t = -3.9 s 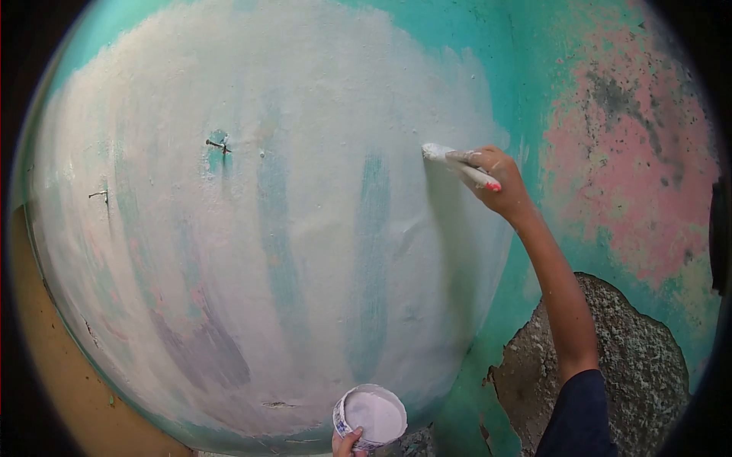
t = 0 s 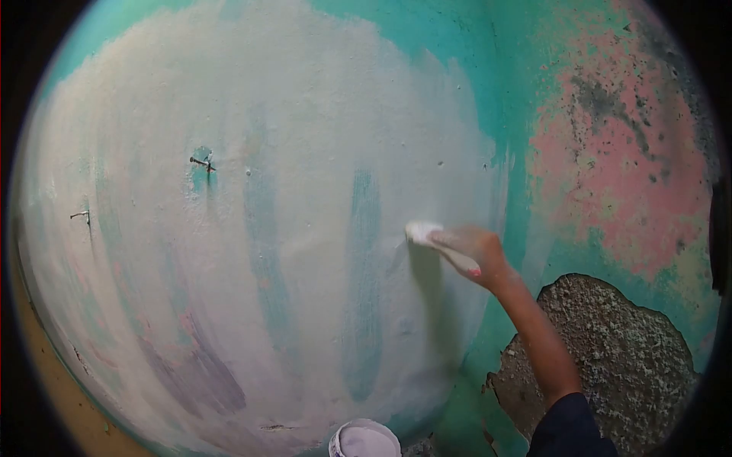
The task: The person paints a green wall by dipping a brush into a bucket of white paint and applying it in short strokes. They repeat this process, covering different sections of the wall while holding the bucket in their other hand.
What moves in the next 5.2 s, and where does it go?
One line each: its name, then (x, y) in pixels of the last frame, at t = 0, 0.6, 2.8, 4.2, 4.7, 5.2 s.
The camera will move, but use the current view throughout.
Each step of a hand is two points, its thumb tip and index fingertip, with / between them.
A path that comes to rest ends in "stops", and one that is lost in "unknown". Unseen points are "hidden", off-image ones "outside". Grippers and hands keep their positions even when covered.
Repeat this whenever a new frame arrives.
white paintbrush with red handle tip: (438, 243) (424, 211) (355, 393) outside outside outside
small white paint bucket with blue label: (366, 442) outside outside outside outside outside
left hand: outside/(356, 456) outside outside outside outside outside
right hand: (447, 244)/(436, 230) (436, 221)/(421, 204) (362, 397)/(352, 390) outside outside (400, 454)/(400, 450)

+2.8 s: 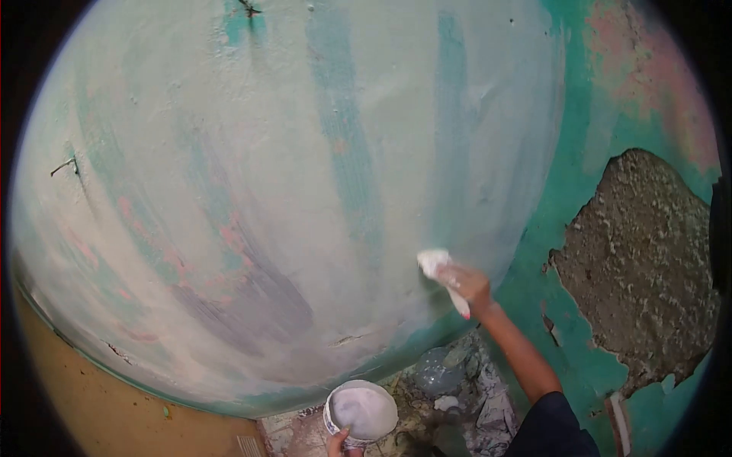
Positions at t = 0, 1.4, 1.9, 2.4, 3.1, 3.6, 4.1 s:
white paintbrush with red handle tip: (443, 278) (435, 382) (453, 380) (487, 351) (529, 293) (528, 259) (510, 261)
small white paint bucket with blue label: (361, 414) (376, 397) (385, 405) (419, 390) (465, 342) (456, 322) (453, 316)
left hand: (355, 436)/(347, 423) (367, 423)/(354, 397) (380, 430)/(366, 404) (409, 416)/(397, 388) (451, 361)/(442, 347) (437, 327)/(434, 324) (438, 326)/(431, 319)
right hand: (450, 281)/(440, 273) (428, 377)/(431, 371) (463, 369)/(461, 364) (496, 343)/(492, 339) (544, 292)/(536, 293) (535, 257)/(532, 261) (521, 265)/(516, 264)

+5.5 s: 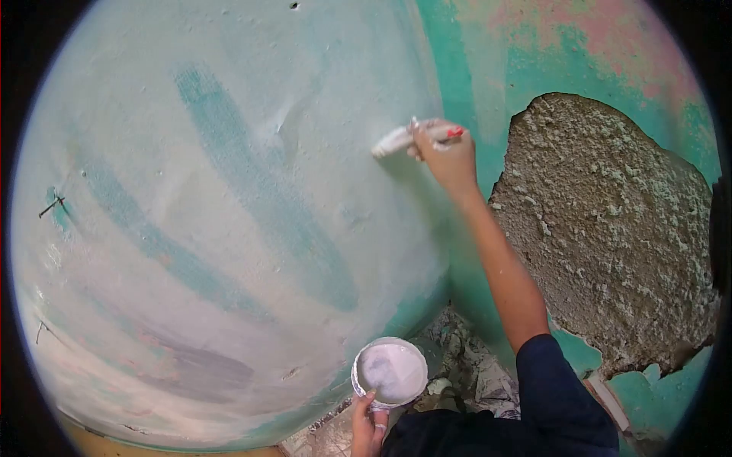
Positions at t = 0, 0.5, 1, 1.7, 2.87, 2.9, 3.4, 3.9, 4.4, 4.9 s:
white paintbrush with red handle tip: (409, 137) (426, 246) (403, 144) (407, 175) (395, 284) (397, 286) (340, 356) (384, 365) (384, 380) (382, 374)
small white paint bucket with blue label: (390, 372) (388, 379) (386, 382) (362, 381) (306, 397) (306, 396) (305, 381) (324, 392) (344, 401) (330, 408)
left hand: (372, 395)/(369, 376) (370, 399)/(367, 382) (371, 403)/(367, 387) (341, 400)/(344, 388) (286, 408)/(293, 395) (286, 408)/(293, 395) (291, 400)/(295, 380) (315, 414)/(311, 388) (344, 424)/(332, 403) (330, 430)/(320, 409)
right hand: (413, 135)/(415, 142) (428, 245)/(427, 242) (414, 156)/(411, 151) (417, 170)/(412, 176) (409, 283)/(405, 280) (409, 283)/(405, 281) (345, 339)/(347, 349) (396, 346)/(392, 343) (383, 366)/(387, 369) (388, 356)/(386, 356)

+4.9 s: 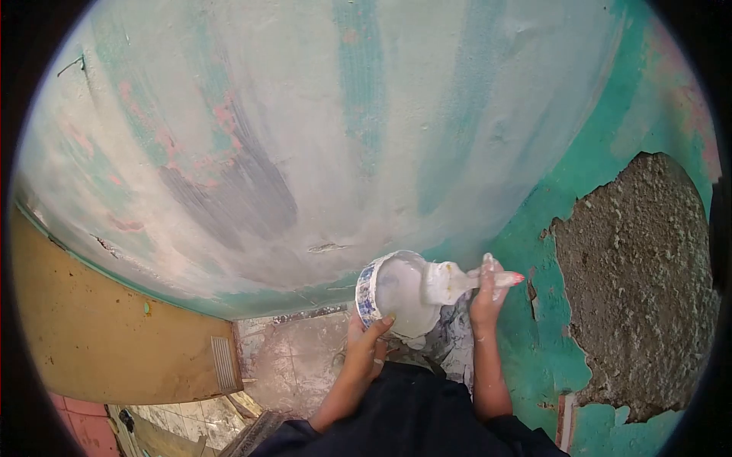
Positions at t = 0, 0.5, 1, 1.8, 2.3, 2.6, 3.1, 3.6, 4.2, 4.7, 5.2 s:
white paintbrush with red handle tip: (464, 281) (417, 274) (417, 184) (393, 73) (381, 151) (371, 61) (363, 82) (352, 146) outside outside (355, 77)
small white paint bucket with blue label: (397, 295) (325, 299) (259, 310) (242, 313) (247, 317) (255, 317) (247, 316) (262, 314) (312, 301) (333, 312) (335, 313)
left hand: (391, 319)/(377, 293) (314, 321)/(310, 292) (238, 326)/(248, 302) (218, 323)/(232, 304) (226, 323)/(235, 317) (231, 323)/(242, 317) (226, 321)/(239, 315) (240, 318)/(254, 311) (293, 319)/(296, 299) (332, 352)/(317, 327) (335, 349)/(323, 326)
right hand: (483, 265)/(476, 265) (446, 260)/(439, 260) (426, 201)/(427, 195) (405, 82)/(405, 94) (389, 142)/(395, 151) (376, 75)/(379, 76) (377, 66)/(377, 86) (360, 145)/(364, 145) outside outside (382, 79)/(349, 64)

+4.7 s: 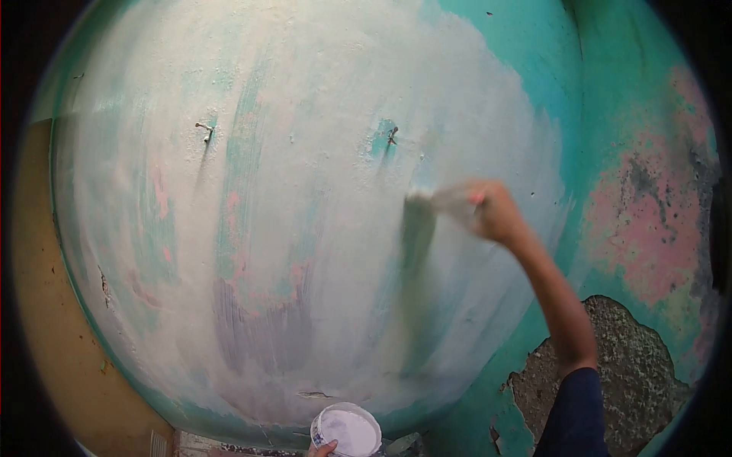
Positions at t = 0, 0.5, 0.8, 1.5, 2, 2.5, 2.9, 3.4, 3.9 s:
white paintbrush with red handle tip: (441, 200) (408, 284) (437, 168) (373, 378) (320, 414) (286, 421) (286, 429) (305, 429) (286, 435)
small white paint bucket with blue label: (347, 432) (342, 436) (341, 439) (311, 434) (264, 416) (223, 413) (216, 416) (222, 433) (217, 442)
left hand: outside/(332, 441) outside/(329, 445) (329, 456)/(325, 447) (299, 447)/(297, 436) (258, 434)/(251, 414) (214, 429)/(213, 409) (206, 430)/(209, 412) (213, 448)/(212, 428) (210, 455)/(210, 440)
right hand: (449, 209)/(442, 205) (421, 288)/(408, 277) (446, 181)/(437, 175) (377, 385)/(374, 377) (332, 404)/(332, 405) (302, 412)/(304, 412) (305, 422)/(306, 421) (320, 423)/(324, 421) (294, 433)/(293, 428)

